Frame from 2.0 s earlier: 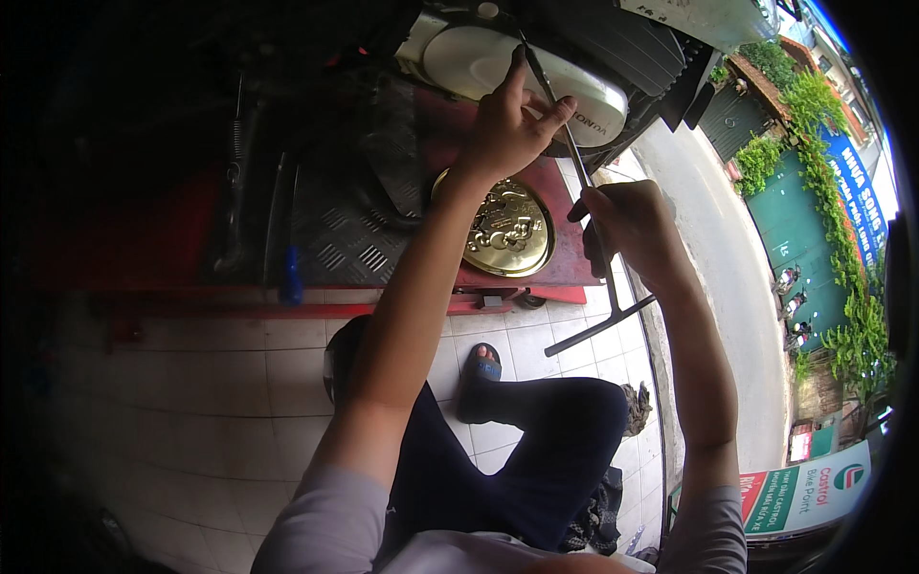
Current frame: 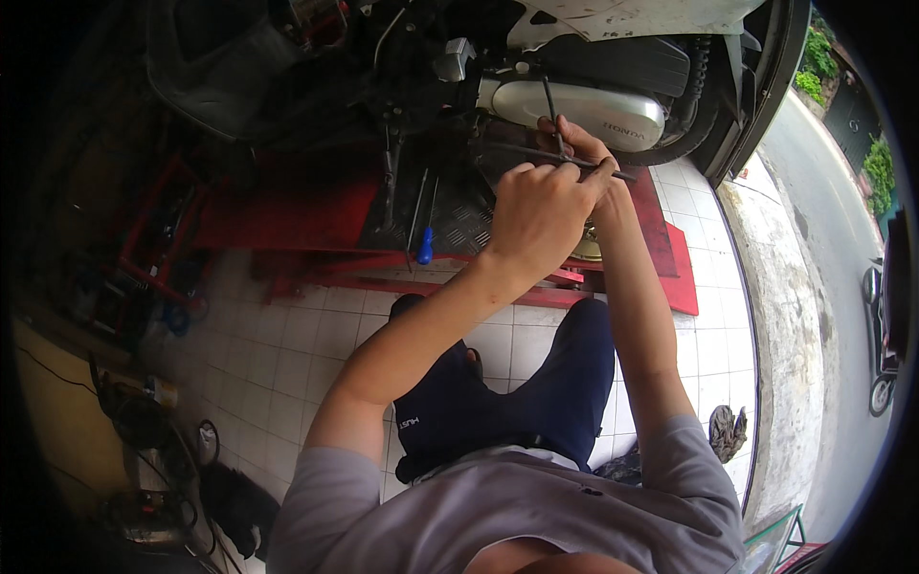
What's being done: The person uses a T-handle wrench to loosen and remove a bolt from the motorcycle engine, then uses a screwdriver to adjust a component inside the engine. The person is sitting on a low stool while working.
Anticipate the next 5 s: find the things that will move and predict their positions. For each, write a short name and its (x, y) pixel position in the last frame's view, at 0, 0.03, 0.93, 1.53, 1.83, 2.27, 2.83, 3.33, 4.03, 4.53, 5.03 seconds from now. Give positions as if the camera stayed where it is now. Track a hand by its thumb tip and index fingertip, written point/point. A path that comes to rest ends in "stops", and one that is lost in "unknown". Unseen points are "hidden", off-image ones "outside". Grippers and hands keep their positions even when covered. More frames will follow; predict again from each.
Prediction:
metal T-handle socket wrench: (554, 122) (556, 122) (558, 118) (540, 128) (546, 120) (543, 120) (544, 116) (539, 115) (535, 121) (547, 114) (589, 219)
left hand: (577, 191)/(610, 165) (574, 200)/(601, 174) (539, 202)/(520, 157) (580, 204)/(569, 142) (563, 167)/(547, 120) (584, 188)/(596, 145) (575, 201)/(519, 148) (580, 235)/(549, 156) (592, 221)/(557, 144) (588, 194)/(537, 120) (602, 143)/(573, 90)
right hand: (559, 115)/(543, 126) (559, 116)/(542, 127) (559, 109)/(544, 115) (550, 110)/(537, 117) (554, 105)/(539, 112) (555, 114)/(539, 125) (549, 108)/(531, 116) (548, 107)/(537, 116) (542, 106)/(530, 112) (546, 105)/(538, 115) (538, 99)/(532, 111)

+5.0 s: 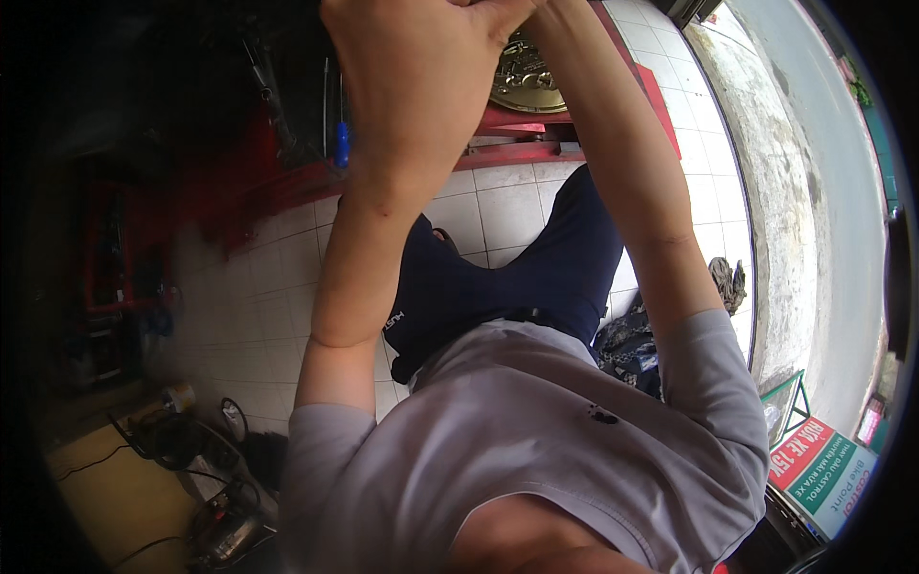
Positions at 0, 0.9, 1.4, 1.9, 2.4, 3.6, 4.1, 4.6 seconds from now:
metal T-handle socket wrench: (543, 67) (605, 207) (597, 204) (588, 205) (589, 207) (587, 217) (509, 227) (501, 232)
long metal bolt: hidden hidden hidden hidden hidden (452, 108) (426, 160) (421, 171)
left hand: outside (526, 102)/(541, 105) (511, 98)/(516, 91) (496, 84)/(499, 79) (494, 80)/(497, 75) (447, 117)/(443, 112) (428, 168)/(436, 160) (431, 180)/(436, 176)
right hand: outside (608, 232)/(608, 260) (602, 227)/(604, 257) (593, 227)/(596, 256) (594, 228)/(595, 255) (589, 238)/(592, 268) (527, 249)/(547, 268) (523, 254)/(541, 271)

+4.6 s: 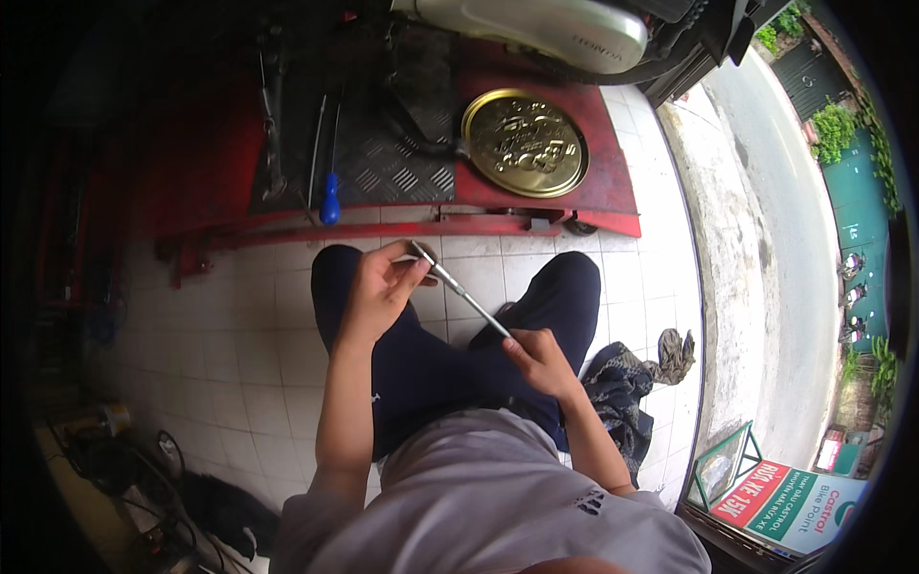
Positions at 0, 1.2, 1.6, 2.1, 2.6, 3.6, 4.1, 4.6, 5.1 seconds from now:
metal T-handle socket wrench: (488, 317) (622, 97) (623, 84) (622, 73) (602, 52) (605, 73) (610, 63) (593, 50) (584, 57)
left hand: (430, 261)/(434, 256) (588, 4)/(595, 13) (591, 2)/(598, 11) (613, 94)/(634, 94) (610, 82)/(621, 83) (632, 58)/(608, 48) (640, 176)/(601, 118) (627, 234)/(608, 132) (635, 217)/(617, 137)
right hand: (504, 338)/(519, 353) (653, 198)/(639, 177) (653, 172)/(648, 170) (691, 141)/(645, 158) (693, 159)/(671, 151) (617, 107)/(603, 119) (608, 83)/(596, 101) (591, 63)/(585, 78) (591, 48)/(588, 67)

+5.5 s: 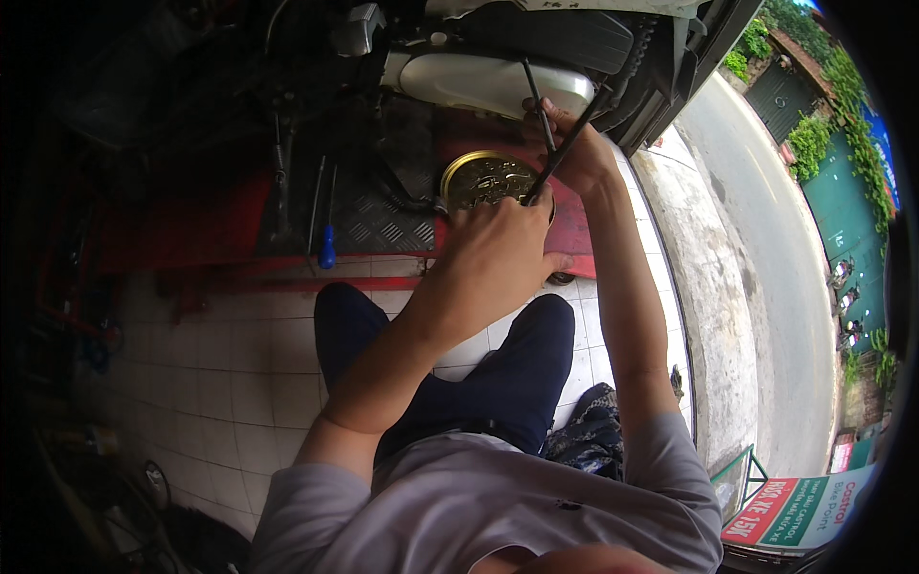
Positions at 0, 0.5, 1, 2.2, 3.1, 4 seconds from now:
metal T-handle socket wrench: (541, 115) (534, 119) (542, 109) (542, 109) (545, 141) (553, 275)
left hand: (562, 239)/(549, 174) (575, 223)/(555, 177) (571, 212)/(546, 152) (584, 198)/(548, 167) (553, 213)/(561, 203) (483, 333)/(494, 306)
right hand: (546, 101)/(532, 111) (539, 98)/(523, 105) (542, 94)/(528, 102) (549, 87)/(539, 95) (554, 135)/(535, 135) (543, 307)/(543, 299)

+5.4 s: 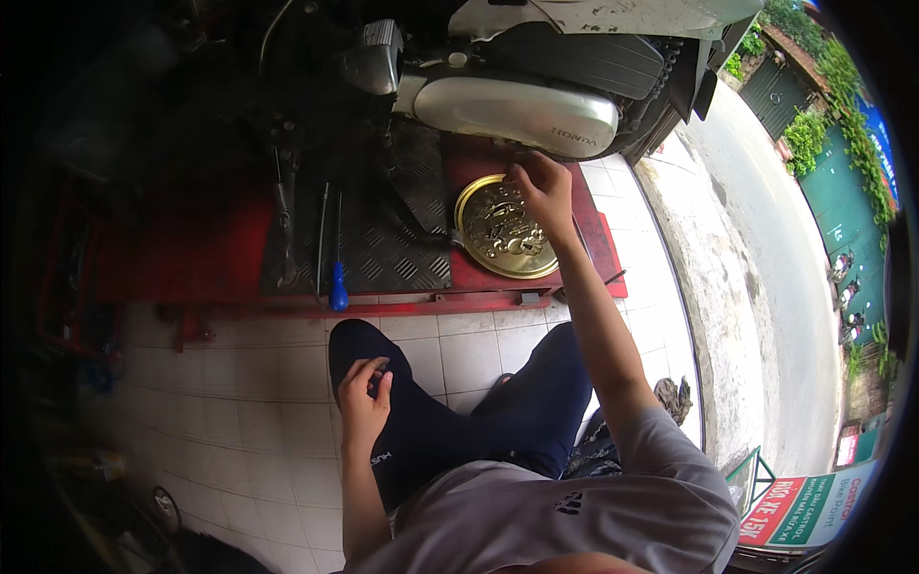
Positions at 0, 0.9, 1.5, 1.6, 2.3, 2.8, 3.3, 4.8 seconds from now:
blue-handled screwdriver: (339, 258) (339, 258) (344, 252) (346, 251) (577, 312) (602, 347) (591, 340) (585, 352)
left hand: (389, 373)/(386, 361) (358, 376)/(358, 367) (353, 283)/(342, 299) (353, 281)/(346, 303) (527, 279)/(524, 273) (543, 252)/(546, 246) (550, 256)/(556, 251) (544, 257)/(548, 255)
right hand: (513, 170)/(514, 160) (592, 58)/(581, 69) (540, 301)/(535, 301) (527, 346)/(523, 349) (566, 369)/(567, 363) (605, 393)/(608, 380) (605, 391)/(609, 372) (601, 402)/(603, 383)

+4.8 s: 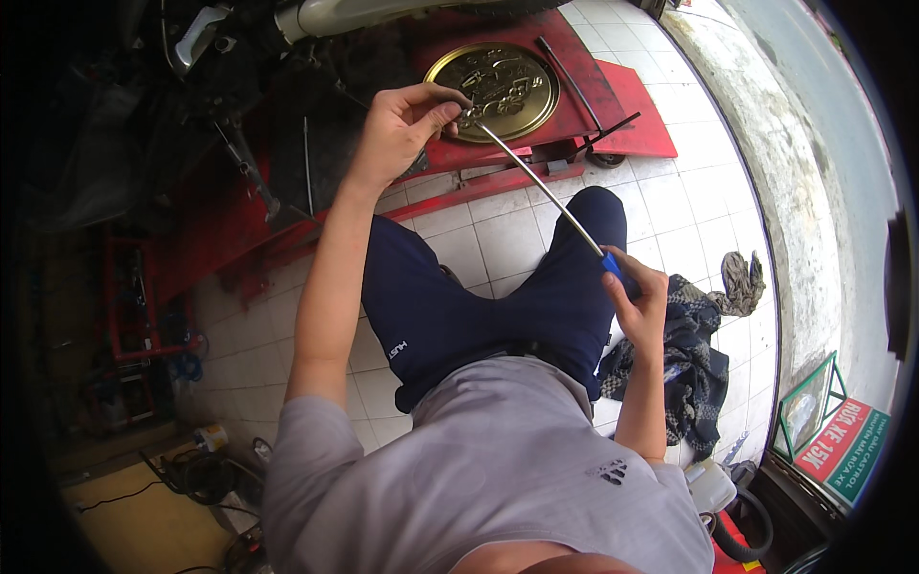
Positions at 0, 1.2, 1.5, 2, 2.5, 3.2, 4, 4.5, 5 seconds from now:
blue-handled screwdriver: (563, 210) (642, 48) outside hidden hidden hidden hidden hidden hidden
small screw: (468, 112) outside hidden hidden hidden hidden hidden hidden hidden
left hand: (461, 107)/(471, 105) outside outside unknown
right hand: (603, 274)/(607, 249) (662, 163)/(679, 139) (687, 23)/(696, 3) unknown

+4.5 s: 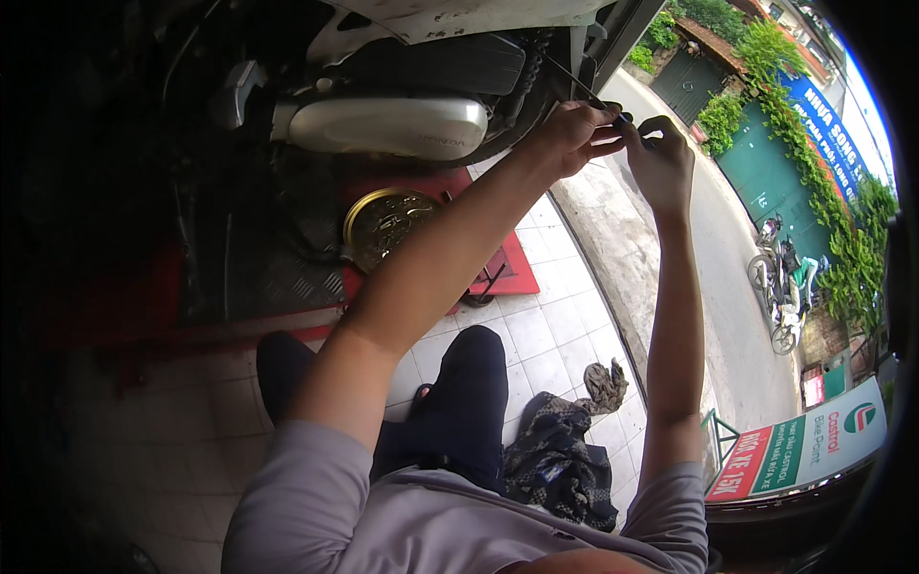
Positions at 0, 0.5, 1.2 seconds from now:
right hand: (630, 123)/(641, 128) (639, 136)/(638, 133) (650, 145)/(659, 137)

